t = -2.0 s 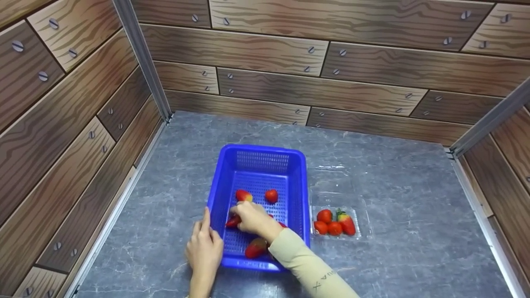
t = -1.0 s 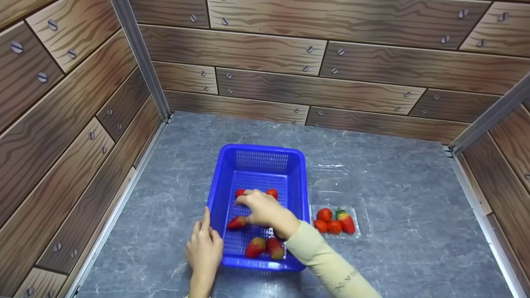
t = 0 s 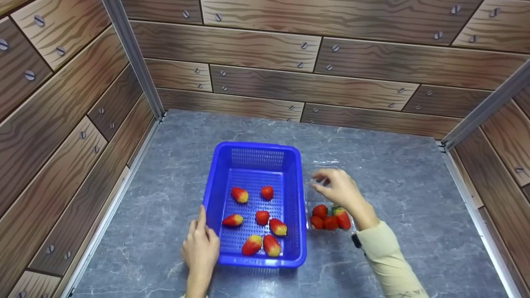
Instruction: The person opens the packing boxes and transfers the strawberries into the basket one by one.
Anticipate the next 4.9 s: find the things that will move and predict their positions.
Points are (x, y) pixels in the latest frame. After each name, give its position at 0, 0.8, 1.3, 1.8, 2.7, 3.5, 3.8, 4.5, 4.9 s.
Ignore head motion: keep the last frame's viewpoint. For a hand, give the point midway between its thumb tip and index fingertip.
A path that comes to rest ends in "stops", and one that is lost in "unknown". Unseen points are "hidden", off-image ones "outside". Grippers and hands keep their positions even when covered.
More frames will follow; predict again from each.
plump red strawberry: (320, 212) (320, 211) (322, 209) (321, 195) (287, 183) (241, 209) (237, 220) (233, 238) (233, 240)
right hand: (318, 186) (325, 213) (325, 211) (324, 198) (289, 188) (247, 212) (243, 223) (243, 240) (243, 241)

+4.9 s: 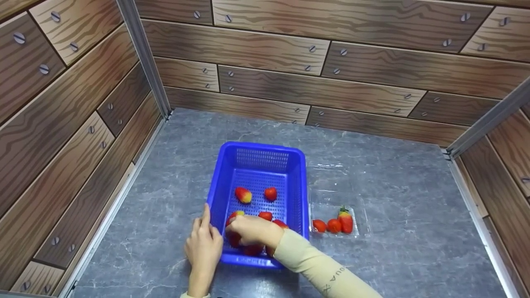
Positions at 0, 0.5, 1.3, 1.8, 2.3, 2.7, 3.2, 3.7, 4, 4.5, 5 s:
long strawberry with green leaves: (346, 221) (346, 221) (346, 221) (346, 221) (346, 221) (346, 221) (345, 221) (345, 219) (346, 211) (337, 199) (314, 190)
right hand: (245, 241) (244, 238) (270, 204) (310, 192) (343, 208) (346, 220) (345, 227) (344, 225) (344, 215) (336, 203) (313, 193)

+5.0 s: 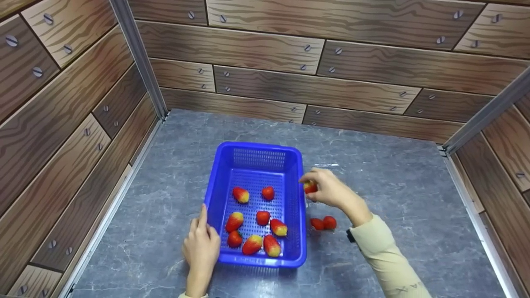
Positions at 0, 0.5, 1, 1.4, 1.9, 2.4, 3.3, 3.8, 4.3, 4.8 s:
long strawberry with green leaves: (311, 188) (285, 183) (262, 185) (255, 193) (254, 200) (252, 203) stops
right hand: (310, 192) (286, 188) (264, 190) (258, 196) (259, 205) (256, 207) (255, 194) (269, 181) (293, 175) (320, 182)

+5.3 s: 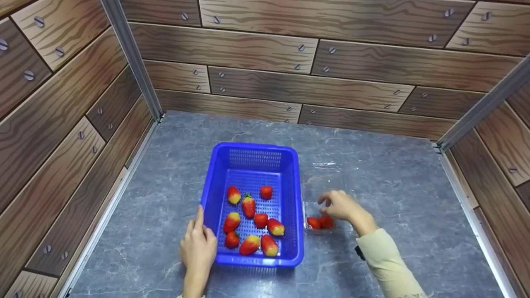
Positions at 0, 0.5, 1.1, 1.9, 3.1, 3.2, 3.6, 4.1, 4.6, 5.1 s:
round red strawberry: (326, 222) (325, 221) (325, 218) (307, 190) (272, 205) (272, 206) stops
right hand: (326, 210) (329, 223) (331, 221) (309, 194) (279, 208) (280, 210) (280, 213) (278, 212) (282, 199) (304, 187)

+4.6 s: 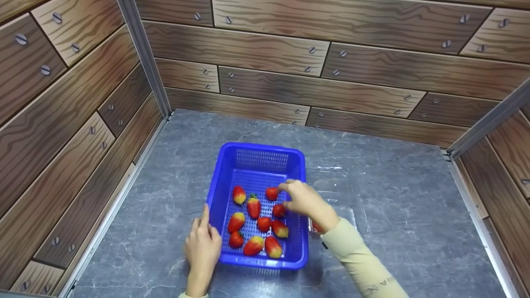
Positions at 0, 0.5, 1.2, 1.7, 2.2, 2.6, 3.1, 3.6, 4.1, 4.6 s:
small red strawberry: (316, 227) (316, 227) (319, 227) (318, 224) (318, 223) (316, 222) (319, 213) (320, 197) (315, 184) (294, 175)
right hand: (287, 201) (310, 190) (321, 225) (324, 230) (323, 229) (321, 227) (324, 219) (324, 203) (318, 189) (298, 180)

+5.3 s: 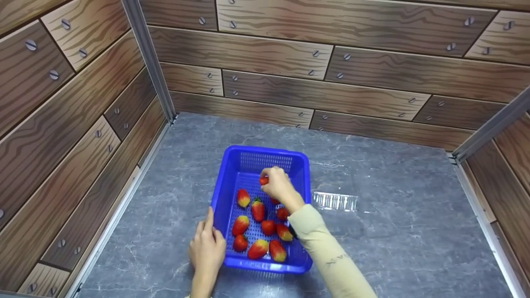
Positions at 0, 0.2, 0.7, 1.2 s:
small red strawberry: (264, 180) (259, 184) (257, 190) (257, 191)

